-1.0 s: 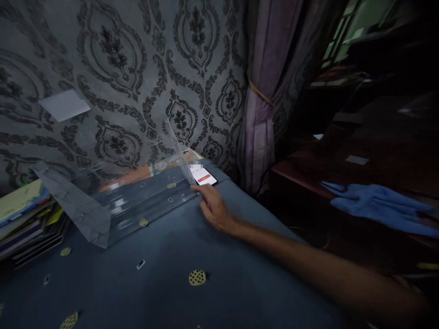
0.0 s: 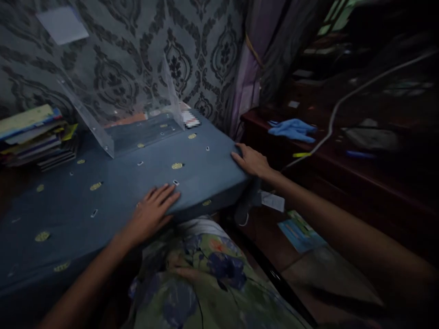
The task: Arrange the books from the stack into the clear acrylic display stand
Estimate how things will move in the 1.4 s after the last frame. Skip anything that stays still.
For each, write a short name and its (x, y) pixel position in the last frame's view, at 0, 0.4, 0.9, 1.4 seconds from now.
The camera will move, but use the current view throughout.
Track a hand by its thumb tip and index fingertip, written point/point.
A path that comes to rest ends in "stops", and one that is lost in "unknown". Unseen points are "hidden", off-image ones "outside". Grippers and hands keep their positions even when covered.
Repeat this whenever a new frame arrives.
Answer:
left hand: (171, 212)/(180, 195) (161, 213)/(173, 195) (159, 215)/(173, 195) (162, 217)/(173, 196)
right hand: (231, 154)/(234, 147) (248, 157)/(246, 157) stops

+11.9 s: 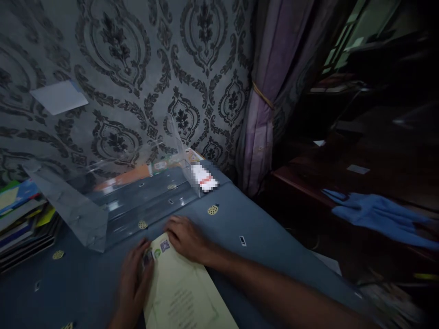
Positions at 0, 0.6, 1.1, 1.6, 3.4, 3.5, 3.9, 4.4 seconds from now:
pale yellow book: (180, 289) (180, 288) (181, 294) (176, 298) (173, 281) stops
left hand: (147, 263)/(150, 246) (148, 262)/(150, 245) (142, 260)/(144, 244) (136, 272)/(142, 261) unknown
right hand: (168, 233)/(164, 236) (171, 231)/(167, 235) (178, 222)/(172, 223) (181, 231)/(177, 231) (185, 229)/(178, 229) (185, 229)/(178, 228) (186, 227)/(178, 227) (187, 225)/(177, 222)

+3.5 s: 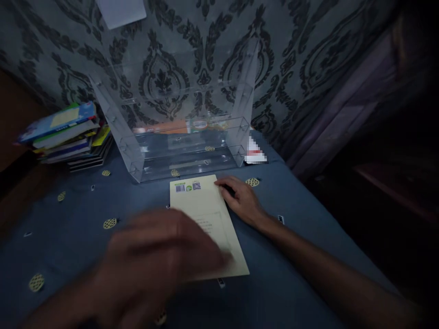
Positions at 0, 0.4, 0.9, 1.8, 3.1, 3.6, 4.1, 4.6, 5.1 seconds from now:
left hand: (166, 227)/(179, 208) (176, 201)/(183, 192) (198, 200)/(204, 191) (214, 193)/(219, 184) (213, 194)/(220, 187) (215, 199)/(224, 192) (217, 214)/(229, 207) (222, 237)/(236, 228) (229, 285)/(249, 275)
right hand: (221, 189)/(213, 186) (223, 188)/(214, 185) (224, 186)/(213, 180) (227, 186)/(215, 173) (226, 188)/(214, 175) (226, 188)/(213, 177) (224, 189)/(213, 180) (220, 192)/(211, 181) (224, 233)/(215, 208)

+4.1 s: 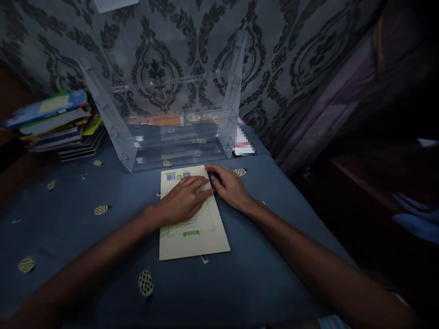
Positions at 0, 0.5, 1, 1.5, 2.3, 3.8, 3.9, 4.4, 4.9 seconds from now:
left hand: (205, 198)/(217, 193) (209, 218)/(221, 211) (212, 258)/(230, 250) (186, 284)/(199, 262) (154, 271)/(165, 259) (204, 188)/(209, 174) stops
right hand: (213, 177)/(203, 168) (209, 179)/(201, 169) (211, 216)/(203, 194) (224, 246)/(206, 235) (161, 206)/(152, 195) (206, 180)/(198, 166) (207, 181)/(199, 166) stops

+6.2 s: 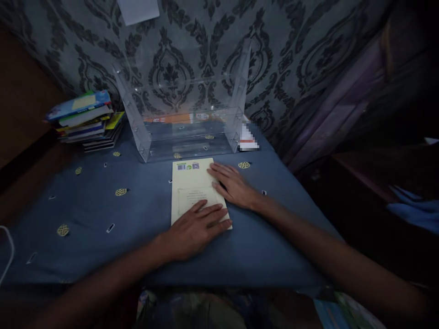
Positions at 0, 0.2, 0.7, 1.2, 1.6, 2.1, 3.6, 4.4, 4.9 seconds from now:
left hand: (217, 231)/(230, 223) (216, 231)/(230, 224) (193, 193)/(197, 183) (180, 174)/(183, 165) (182, 173)/(184, 164) (187, 174)/(188, 164) (205, 167)/(214, 160) (209, 181)/(220, 177) (213, 203)/(225, 197)
right hand: (213, 183)/(206, 172) (220, 199)/(207, 184) (217, 201)/(206, 186) (184, 176)/(179, 166) (185, 177)/(181, 166) (191, 178)/(188, 165) (212, 180)/(207, 166) (221, 200)/(212, 183) (232, 224)/(220, 201)

